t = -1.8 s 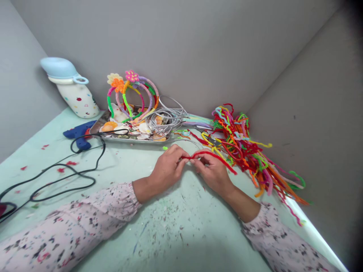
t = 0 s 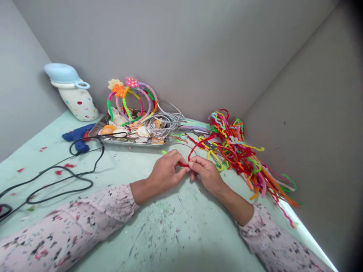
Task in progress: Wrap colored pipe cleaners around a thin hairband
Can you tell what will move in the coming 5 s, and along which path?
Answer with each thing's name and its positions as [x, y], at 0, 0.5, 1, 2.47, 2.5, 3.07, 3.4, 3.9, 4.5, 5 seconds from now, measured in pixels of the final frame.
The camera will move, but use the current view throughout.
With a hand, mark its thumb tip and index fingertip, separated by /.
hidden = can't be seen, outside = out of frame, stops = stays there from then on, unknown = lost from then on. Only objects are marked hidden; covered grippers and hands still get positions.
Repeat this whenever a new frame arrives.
red pipe cleaner: [196, 146] [194, 144] [193, 142] [190, 153] [190, 153] [188, 163] [188, 162] [189, 164] [189, 166] [188, 171]
left hand: [188, 168]/[185, 167] [184, 164]/[182, 165] [183, 162]/[184, 162] [184, 162]/[185, 163] [184, 162]/[185, 163] [184, 163]/[185, 163] [183, 161]/[188, 160] [184, 161]/[188, 163] [183, 161]/[186, 164] [183, 161]/[184, 167]
right hand: [189, 162]/[189, 169] [193, 162]/[193, 159] [191, 164]/[189, 161] [190, 164]/[188, 160] [190, 164]/[189, 160] [191, 163]/[192, 163] [194, 160]/[194, 156] [194, 161]/[191, 158] [194, 161]/[190, 161] [192, 162]/[189, 162]

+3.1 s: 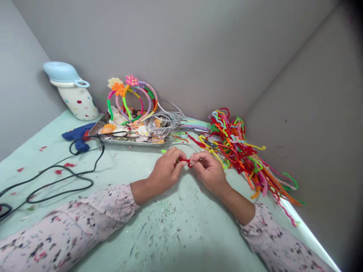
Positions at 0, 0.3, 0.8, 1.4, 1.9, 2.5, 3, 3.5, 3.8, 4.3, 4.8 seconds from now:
red pipe cleaner: [189, 162] [189, 161] [190, 163] [190, 165] [190, 170] [189, 173] [190, 171] [190, 168] [191, 169] [192, 168] [198, 161]

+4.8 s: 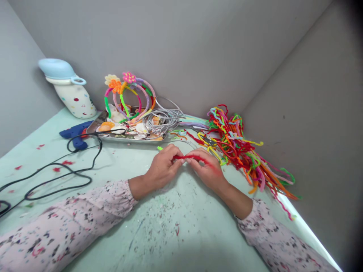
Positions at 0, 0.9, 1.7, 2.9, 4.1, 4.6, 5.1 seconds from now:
red pipe cleaner: [196, 157] [200, 152] [201, 150] [198, 145] [196, 140] [192, 140] [190, 148]

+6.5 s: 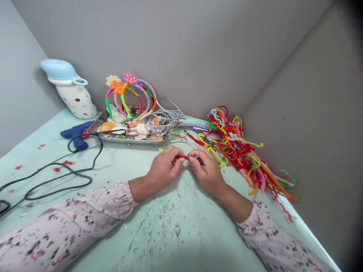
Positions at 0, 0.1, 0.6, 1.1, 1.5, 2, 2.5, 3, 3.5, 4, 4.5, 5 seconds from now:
red pipe cleaner: [187, 158] [187, 157] [187, 159] [187, 165] [187, 165] [189, 160] [184, 160] [187, 163] [187, 163] [190, 169] [193, 173] [204, 162]
right hand: [192, 158]/[188, 157] [192, 159]/[188, 157] [192, 157]/[189, 155] [191, 159]/[188, 157] [192, 158]/[189, 157] [187, 162]/[188, 159] [187, 163]/[187, 167] [191, 159]/[187, 155] [191, 159]/[188, 156] [189, 161]/[188, 158] stops

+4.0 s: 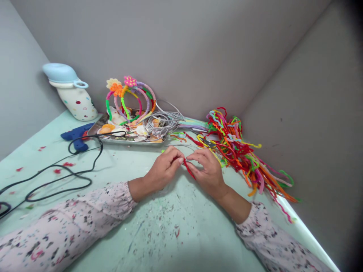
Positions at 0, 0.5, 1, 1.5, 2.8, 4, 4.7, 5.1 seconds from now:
red pipe cleaner: [189, 170] [192, 174] [203, 163] [202, 158] [199, 153] [200, 150] stops
left hand: [183, 159]/[184, 163] [182, 158]/[183, 162] [182, 159]/[183, 162] [182, 159]/[183, 162] [182, 164]/[182, 164] [185, 164]/[185, 161] [183, 164]/[187, 163] [181, 158]/[182, 155]
right hand: [188, 162]/[187, 159] [188, 162]/[187, 159] [189, 162]/[187, 161] [188, 162]/[187, 162] [189, 161]/[187, 164] [190, 160]/[189, 164] stops

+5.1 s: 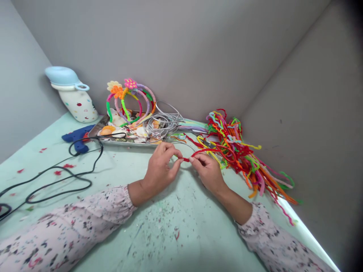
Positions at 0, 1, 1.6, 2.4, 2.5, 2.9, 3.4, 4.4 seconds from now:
red pipe cleaner: [200, 151] [199, 154] [196, 146] [194, 144] [194, 144] [191, 147] [186, 161] [186, 162]
left hand: [180, 159]/[182, 157] [185, 164]/[183, 165] [185, 161]/[182, 160] [184, 161]/[185, 161] stops

